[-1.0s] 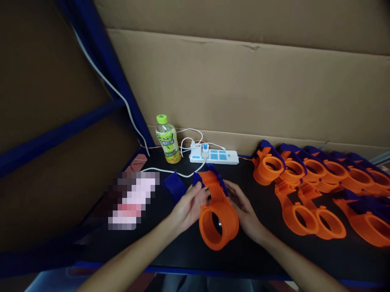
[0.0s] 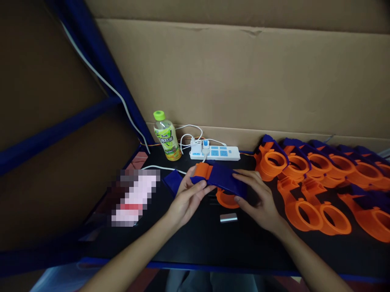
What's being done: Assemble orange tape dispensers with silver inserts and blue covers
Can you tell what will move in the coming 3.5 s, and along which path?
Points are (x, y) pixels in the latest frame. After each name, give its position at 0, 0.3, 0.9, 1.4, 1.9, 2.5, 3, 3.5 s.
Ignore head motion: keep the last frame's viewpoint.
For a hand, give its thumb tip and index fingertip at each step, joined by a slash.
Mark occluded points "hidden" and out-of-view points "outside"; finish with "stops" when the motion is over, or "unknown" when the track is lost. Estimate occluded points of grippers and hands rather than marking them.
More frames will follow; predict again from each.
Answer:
orange tape dispenser body: (221, 188) (220, 188) (220, 193) (219, 195) (219, 200) (220, 196) (233, 192) (379, 220)
blue plastic cover: (227, 178) (227, 178) (232, 194) (234, 198) (236, 201) (236, 197) (229, 174) (375, 199)
left hand: (206, 181)/(200, 161) (207, 182)/(200, 161) (220, 205)/(213, 175) (222, 215)/(214, 179) (225, 228)/(219, 185) (223, 211)/(215, 179) (201, 177)/(202, 172) (215, 187)/(221, 184)
right hand: (236, 196)/(234, 176) (235, 195)/(233, 176) (236, 189)/(240, 187) (238, 189)/(236, 186) (239, 191)/(238, 191) (241, 187)/(234, 186) (236, 211)/(246, 187) (379, 224)/outside

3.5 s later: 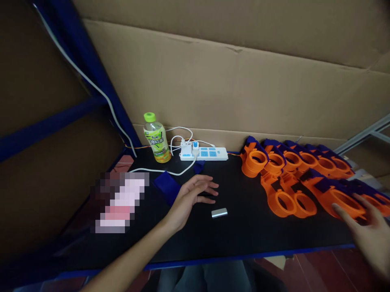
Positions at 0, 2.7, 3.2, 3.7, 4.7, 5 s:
orange tape dispenser body: (336, 201) (316, 199) stops
blue plastic cover: (332, 185) (314, 184) stops
orange tape dispenser body: (301, 200) hidden (191, 200) (192, 202) (195, 205) (196, 210)
right hand: (334, 203)/(353, 194) (217, 215)/(215, 212) (216, 210)/(219, 211) (216, 212)/(222, 210) (218, 204)/(234, 205) (223, 192)/(240, 200)

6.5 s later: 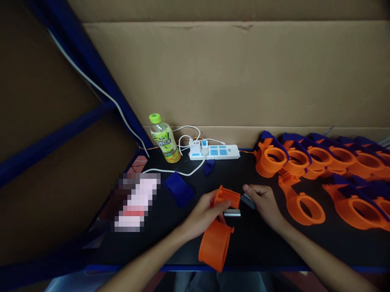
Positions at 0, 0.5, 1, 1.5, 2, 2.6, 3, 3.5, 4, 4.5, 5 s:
orange tape dispenser body: (218, 235) (219, 235) (221, 244) (228, 252) (231, 253) (233, 254) (235, 257) (228, 250) (230, 255) (221, 244) (220, 234)
silver metal insert: (248, 200) (247, 200) (245, 201) (245, 207) (249, 210) (250, 213) (244, 213) (238, 201) (234, 201) (228, 191) (220, 184)
left hand: (232, 200)/(233, 202) (230, 198)/(233, 199) (236, 207)/(235, 209) (243, 219)/(241, 219) (245, 222)/(248, 222) (246, 220)/(246, 227) (248, 228)/(243, 230) (236, 210)/(239, 210) (235, 211)/(237, 214) (224, 196)/(230, 201) (218, 189)/(223, 193)
right hand: (244, 186)/(258, 203) (243, 188)/(259, 204) (240, 193)/(260, 206) (245, 188)/(253, 208) (250, 188)/(250, 212) (267, 177)/(254, 201) (258, 179)/(245, 203) (242, 172)/(237, 191) (241, 169)/(233, 190) (220, 181)/(214, 180) (222, 191)/(220, 191)

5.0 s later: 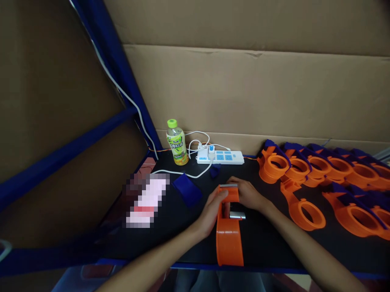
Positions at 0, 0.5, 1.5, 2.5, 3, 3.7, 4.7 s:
orange tape dispenser body: (229, 232) (232, 217) (223, 230) (225, 221) (225, 223) (227, 224) (230, 222)
silver metal insert: (229, 186) (219, 179) (228, 183) (220, 179) (219, 180) (218, 181) hidden
small blue plastic clip: (214, 172) (214, 172) (214, 172) (233, 178) (228, 186) (229, 188) (226, 183)
small black roller: hidden (236, 173) (228, 188) (221, 183) (220, 185) hidden hidden
left hand: (227, 190)/(230, 195) (223, 184)/(223, 190) (222, 183)/(230, 201) (216, 180)/(223, 195) (215, 180)/(222, 196) (220, 185)/(221, 197) (224, 185)/(231, 195)
right hand: (228, 194)/(226, 194) (239, 181)/(237, 173) (224, 185)/(217, 174) (238, 182)/(236, 181) (233, 192)/(230, 189) (234, 196)/(231, 191) (235, 192)/(228, 187)

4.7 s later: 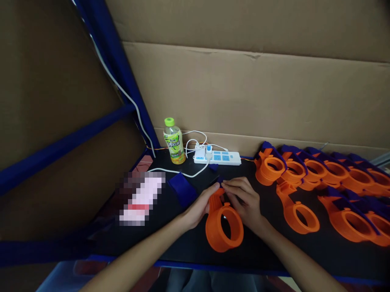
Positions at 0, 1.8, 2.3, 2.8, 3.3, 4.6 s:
orange tape dispenser body: (222, 222) (220, 217) (225, 206) (220, 193) (221, 195) (220, 197)
blue plastic cover: (183, 190) (191, 171) (215, 175) (223, 175) (223, 176) (231, 196)
small blue plastic clip: (220, 183) (199, 179) (204, 182) (195, 177) (197, 179) (209, 195)
left hand: (218, 185)/(225, 195) (206, 181)/(217, 175) (214, 182)/(213, 177) (204, 176)/(204, 168) (208, 178)/(203, 165) (221, 200)/(214, 174)
right hand: (229, 193)/(222, 187) (213, 174)/(215, 176) (230, 189)/(229, 185) (232, 188)/(228, 173) (231, 187)/(226, 177) (229, 185)/(226, 186)

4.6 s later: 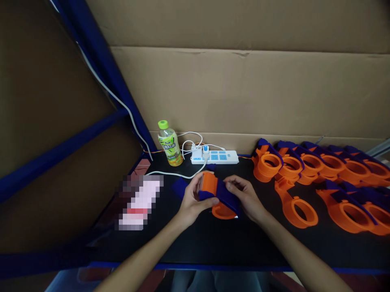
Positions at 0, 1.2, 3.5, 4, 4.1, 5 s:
orange tape dispenser body: (216, 197) (216, 194) hidden (325, 214) stops
orange tape dispenser body: (297, 208) (297, 208) (297, 208) (293, 207) (292, 209) (208, 208)
blue plastic cover: (227, 195) (230, 194) hidden (324, 197) stops
silver metal insert: (199, 184) (203, 193) hidden hidden hidden hidden
small blue plastic clip: (205, 195) (207, 208) hidden hidden hidden hidden
left hand: (218, 200)/(210, 174) (223, 214)/(215, 178) (217, 185)/(219, 190) (218, 186)/(220, 190) (218, 186)/(220, 189) (206, 176)/(208, 179)

